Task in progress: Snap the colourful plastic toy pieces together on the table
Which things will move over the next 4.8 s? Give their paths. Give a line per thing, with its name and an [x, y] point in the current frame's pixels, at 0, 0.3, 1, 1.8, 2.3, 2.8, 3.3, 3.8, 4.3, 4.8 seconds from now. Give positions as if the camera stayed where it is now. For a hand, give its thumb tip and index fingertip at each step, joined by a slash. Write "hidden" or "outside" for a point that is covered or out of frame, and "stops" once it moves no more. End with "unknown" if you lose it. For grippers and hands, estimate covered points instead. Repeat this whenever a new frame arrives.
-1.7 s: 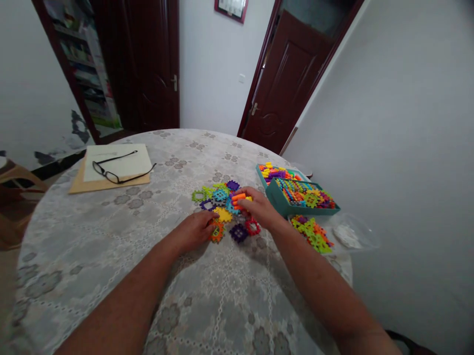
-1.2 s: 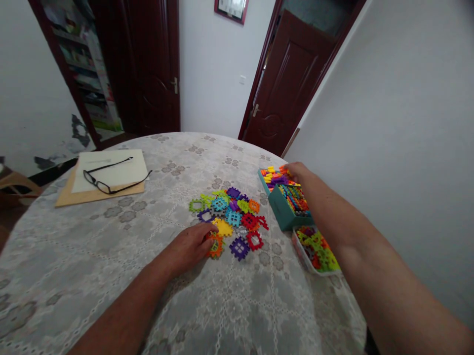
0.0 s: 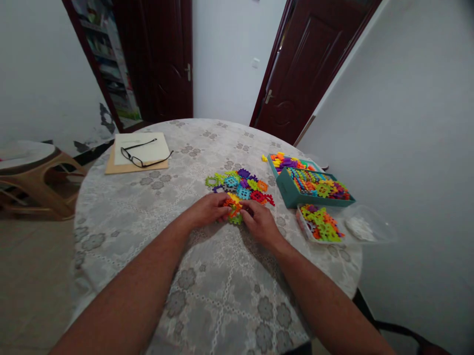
lime green square toy piece: [236, 217] [244, 212] [237, 210] [237, 216] [234, 220] [237, 219] stops
red square frame piece: hidden hidden [262, 211] [246, 210] [232, 215] [237, 216] [237, 217] [238, 215] hidden hidden
purple square toy piece: [248, 217] [248, 217] [248, 217] [248, 217] [247, 216] [251, 213] [238, 212] [237, 211] [239, 213] [240, 214]
red-orange toy piece: hidden hidden hidden hidden hidden [259, 196] [259, 196] [260, 204] [245, 208] [245, 212]
left hand: [233, 211]/[231, 211] [230, 205]/[228, 203] [232, 214]/[233, 212] [230, 218]/[235, 213] stops
right hand: [242, 212]/[238, 205] [251, 209]/[248, 206] [265, 205]/[262, 202] [253, 211]/[249, 212] [248, 221]/[245, 215] [256, 215]/[254, 217] [253, 211]/[246, 208] [263, 209]/[259, 207] [253, 213]/[252, 212] [252, 218]/[244, 215]

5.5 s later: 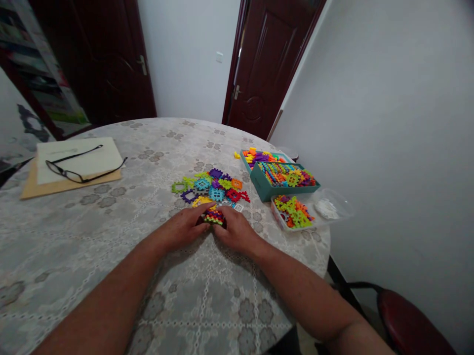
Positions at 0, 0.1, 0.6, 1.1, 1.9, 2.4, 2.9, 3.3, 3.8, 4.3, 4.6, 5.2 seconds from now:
lime green square toy piece: [213, 219] [214, 217] [286, 167] [279, 181] stops
yellow gear piece: [202, 201] [202, 201] [202, 201] [202, 201] [202, 201] [204, 207] [207, 211] [205, 218] [199, 222] [180, 211] [183, 212] hidden
red gear piece: [233, 195] [233, 195] [233, 195] [233, 195] [231, 198] [231, 202] [231, 204] [216, 220] [208, 224] [192, 210] [192, 214] [208, 217]
left hand: [210, 226]/[219, 207] [211, 226]/[219, 206] [203, 212]/[207, 201] [197, 207]/[202, 200] [191, 211]/[194, 200] [200, 215]/[204, 206] [203, 217]/[204, 213] [203, 224]/[211, 211] [203, 232]/[211, 222] [190, 213]/[189, 211] [194, 216]/[193, 215] [200, 217]/[205, 206]
right hand: [217, 226]/[212, 217] [220, 224]/[215, 215] [287, 170]/[289, 162] [292, 175]/[291, 170] [232, 204]/[230, 197] [233, 206]/[231, 196] [234, 203]/[231, 201] [221, 218]/[217, 218] [215, 223]/[214, 220] [215, 221]/[210, 214] [212, 226]/[212, 226] [216, 217]/[213, 219]

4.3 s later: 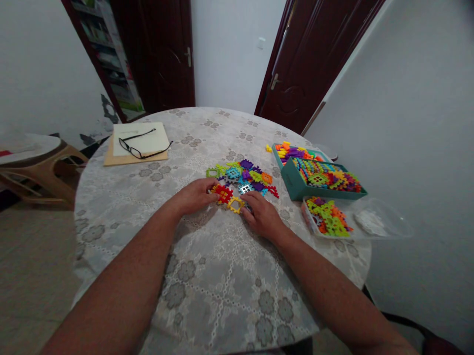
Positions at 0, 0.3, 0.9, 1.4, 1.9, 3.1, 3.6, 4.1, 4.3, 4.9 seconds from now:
red gear piece: [224, 194] [223, 198] [236, 204] [239, 205] [242, 205] [240, 204] [240, 207] [239, 205] [237, 205] [311, 167]
pale grey square grid piece: [246, 188] [246, 188] [246, 188] [245, 190] hidden [243, 194] [238, 198] [238, 199] [237, 199] hidden
left hand: [221, 197]/[221, 194] [225, 200]/[224, 199] [229, 202]/[234, 193] [233, 207]/[233, 206] [237, 207]/[239, 207] [232, 207]/[236, 201] [231, 208]/[236, 205] [230, 209]/[238, 203] stops
right hand: [243, 209]/[239, 200] [240, 213]/[239, 212] [245, 205]/[242, 206] [250, 198]/[248, 192] [260, 191]/[256, 191] [252, 197]/[247, 195] [249, 202]/[240, 195] [242, 210]/[239, 196] [241, 208]/[237, 198] [312, 169]/[314, 162]

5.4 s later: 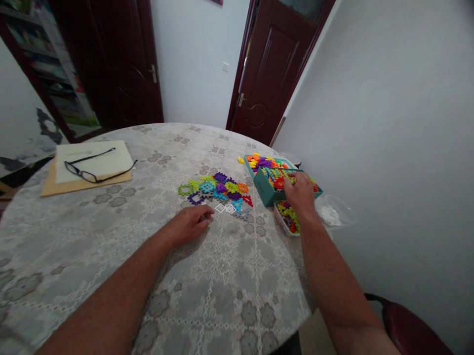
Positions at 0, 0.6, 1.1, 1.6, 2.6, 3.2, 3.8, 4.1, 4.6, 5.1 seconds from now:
grey triangle piece: [242, 214] [241, 215] [219, 218] [222, 221] [216, 219] [215, 216] hidden hidden hidden [215, 216]
light blue triangle piece: [237, 205] [237, 205] [237, 207] [237, 208] [226, 217] [229, 219] [216, 223] [219, 221] [218, 223] [218, 226]
left hand: [207, 224]/[214, 218] [207, 223]/[214, 218] [215, 228]/[222, 214] [216, 221]/[218, 224] [211, 220]/[213, 219] [208, 218]/[210, 216] [220, 230]/[215, 224] [216, 224]/[213, 225] [223, 221]/[217, 228] [216, 220]/[201, 225]
right hand: [289, 179]/[287, 176] [245, 219]/[245, 216] [222, 220]/[222, 216] [234, 211]/[230, 212] [233, 218]/[233, 217] [237, 220]/[236, 217] [226, 225]/[225, 225] [225, 225]/[223, 226] [224, 226]/[222, 228] [225, 226]/[223, 213]

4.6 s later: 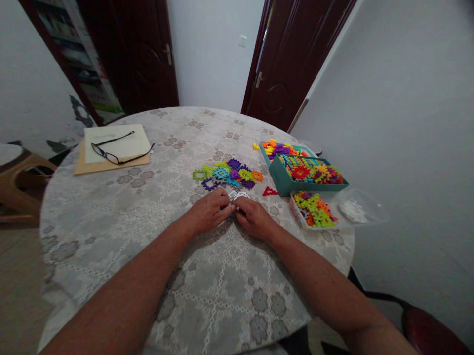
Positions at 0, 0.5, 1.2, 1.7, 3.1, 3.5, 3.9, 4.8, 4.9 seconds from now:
grey triangle piece: hidden [227, 202] [232, 199] [223, 189] [232, 193] hidden hidden hidden hidden
light blue triangle piece: [230, 210] [230, 212] [234, 210] [227, 196] [233, 199] [237, 200] [291, 187] hidden hidden
red triangle piece: [270, 191] [270, 191] [270, 191] [270, 191] [231, 205] [235, 206] [290, 194] [308, 215] [308, 215]
left hand: [235, 207]/[229, 214] [228, 206]/[213, 211] [229, 206]/[227, 209] [220, 193]/[222, 193] [230, 197]/[230, 198] [234, 209]/[237, 209] [227, 200]/[230, 201] [202, 183]/[207, 183] [202, 183]/[207, 184]
right hand: [236, 213]/[234, 215] [237, 213]/[235, 200] [240, 205]/[237, 198] [252, 204]/[246, 201] [237, 207]/[234, 197] [241, 207]/[236, 200] [291, 194]/[285, 182] [254, 195]/[248, 185] [249, 186]/[243, 173]

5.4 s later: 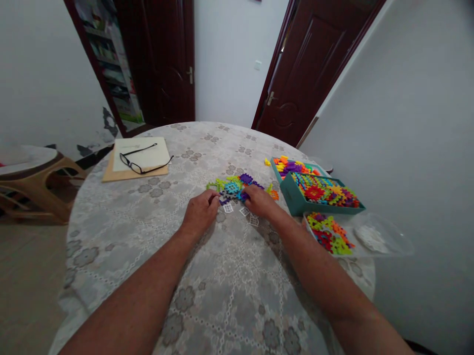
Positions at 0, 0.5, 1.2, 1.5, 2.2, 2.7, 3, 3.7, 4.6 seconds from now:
purple peg piece: [260, 185] [274, 180] [267, 176] [294, 154] hidden hidden hidden hidden hidden
orange square frame piece: [273, 195] [273, 195] [273, 195] [273, 195] [268, 197] [267, 201] [266, 205] [240, 214] [240, 221]
lime green gear piece: [257, 198] [255, 206] [255, 206] [255, 206] [255, 206] [255, 206] [255, 206] hidden [241, 215]
left hand: [218, 198]/[221, 199] [215, 198]/[219, 198] [201, 190]/[203, 188] [202, 191]/[204, 189] [205, 191]/[208, 191] [218, 197]/[220, 197] [224, 201]/[226, 202] [238, 216]/[237, 213] [236, 222]/[237, 220]
right hand: [248, 201]/[241, 195] [268, 185]/[268, 178] [268, 183]/[264, 181] [298, 158]/[295, 152] [269, 201]/[265, 194] [267, 202]/[270, 196] [262, 206]/[268, 205] [239, 221]/[240, 207] [245, 219]/[246, 220]

